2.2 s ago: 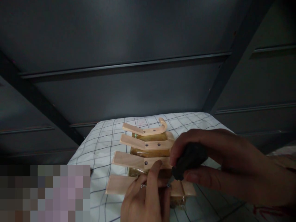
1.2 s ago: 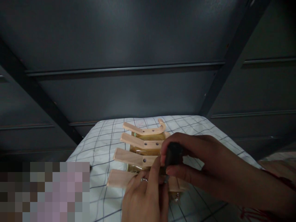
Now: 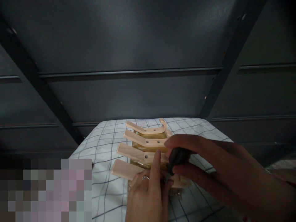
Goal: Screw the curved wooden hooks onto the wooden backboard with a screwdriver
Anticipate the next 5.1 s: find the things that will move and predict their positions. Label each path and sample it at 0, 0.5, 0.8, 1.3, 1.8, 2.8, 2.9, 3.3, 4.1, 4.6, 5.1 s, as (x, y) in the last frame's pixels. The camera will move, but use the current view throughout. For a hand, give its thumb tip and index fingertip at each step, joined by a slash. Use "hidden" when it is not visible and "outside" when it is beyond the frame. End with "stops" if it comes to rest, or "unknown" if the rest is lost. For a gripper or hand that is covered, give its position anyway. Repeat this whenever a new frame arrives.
black-handled screwdriver: (176, 160) (175, 157) (178, 156) (177, 155) (174, 153) (175, 157) (176, 158) (174, 156) (177, 157) (181, 160) (182, 162)
right hand: (175, 160)/(156, 153) (172, 160)/(154, 149) (168, 158)/(164, 148) (183, 151)/(163, 141) (174, 152)/(158, 142) (182, 152)/(161, 143) (179, 150)/(168, 144) (175, 151)/(163, 142) (186, 148)/(174, 143) (180, 151)/(174, 146) (188, 156)/(175, 152)

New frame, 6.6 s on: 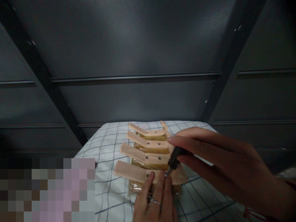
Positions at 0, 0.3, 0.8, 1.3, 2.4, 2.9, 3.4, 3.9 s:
right hand: (183, 157)/(169, 149) (182, 162)/(162, 158) (184, 165)/(165, 159) (182, 162)/(161, 154) (171, 152)/(163, 147) (172, 146)/(171, 146) (176, 149)/(174, 148) (179, 147)/(168, 142)

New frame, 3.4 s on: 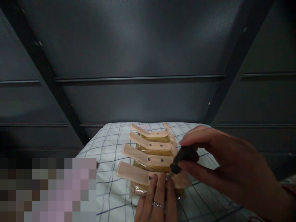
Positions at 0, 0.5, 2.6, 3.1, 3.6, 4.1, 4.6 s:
right hand: (181, 152)/(179, 150) (184, 150)/(172, 145) (180, 155)/(169, 154) (178, 158)/(176, 154) (180, 156)/(175, 151) (185, 161)/(170, 151) (180, 157)/(177, 156)

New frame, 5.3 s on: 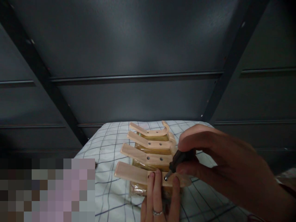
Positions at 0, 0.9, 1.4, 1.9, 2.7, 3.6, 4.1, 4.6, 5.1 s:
left hand: (165, 191)/(177, 177) (156, 202)/(177, 183) (158, 200)/(176, 181) unknown
right hand: (182, 157)/(178, 153) (186, 158)/(176, 157) (181, 158)/(179, 154) (180, 157)/(174, 152) (184, 159)/(183, 154) (184, 163)/(178, 160) (181, 158)/(178, 154) (182, 154)/(163, 148) (173, 156)/(169, 158)

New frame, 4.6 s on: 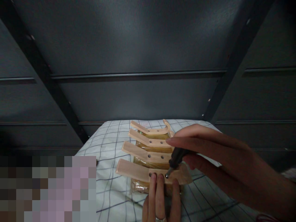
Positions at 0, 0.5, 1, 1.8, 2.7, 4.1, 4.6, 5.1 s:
black-handled screwdriver: (177, 157) (179, 160) (184, 162) (179, 162) (175, 157) (174, 152) stops
left hand: (161, 198)/(175, 180) (167, 192)/(176, 180) (166, 194)/(176, 180) (165, 196)/(177, 180) (161, 199)/(176, 180) (169, 191)/(177, 181) stops
right hand: (185, 152)/(166, 146) (175, 154)/(171, 155) (170, 157)/(185, 165) (173, 164)/(170, 159) (178, 156)/(165, 151) (181, 146)/(165, 140) (178, 145)/(167, 140) (176, 144)/(168, 139)

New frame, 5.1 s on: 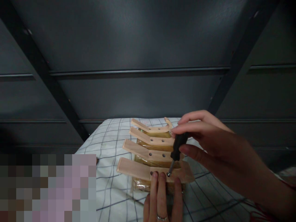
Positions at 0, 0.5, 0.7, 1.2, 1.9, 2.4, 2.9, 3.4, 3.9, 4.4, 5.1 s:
black-handled screwdriver: (178, 149) (177, 149) (178, 150) (178, 151) (177, 148) (177, 149) (179, 151) (176, 149) (181, 153) (178, 152) (180, 154)
left hand: (169, 190)/(178, 179) (170, 190)/(178, 180) (169, 190)/(178, 180) (165, 196)/(178, 178) (162, 200)/(178, 179) (162, 199)/(178, 179) (161, 200)/(178, 180) (162, 197)/(178, 179) (163, 197)/(178, 179) (163, 197)/(178, 179) (161, 199)/(177, 180)
right hand: (180, 142)/(171, 137) (181, 143)/(169, 137) (177, 142)/(173, 137) (183, 141)/(174, 141) (184, 137)/(173, 130) (183, 143)/(171, 132) (174, 152)/(174, 140) (184, 140)/(166, 132) (172, 153)/(172, 144) (181, 147)/(168, 139) (177, 159)/(178, 144)

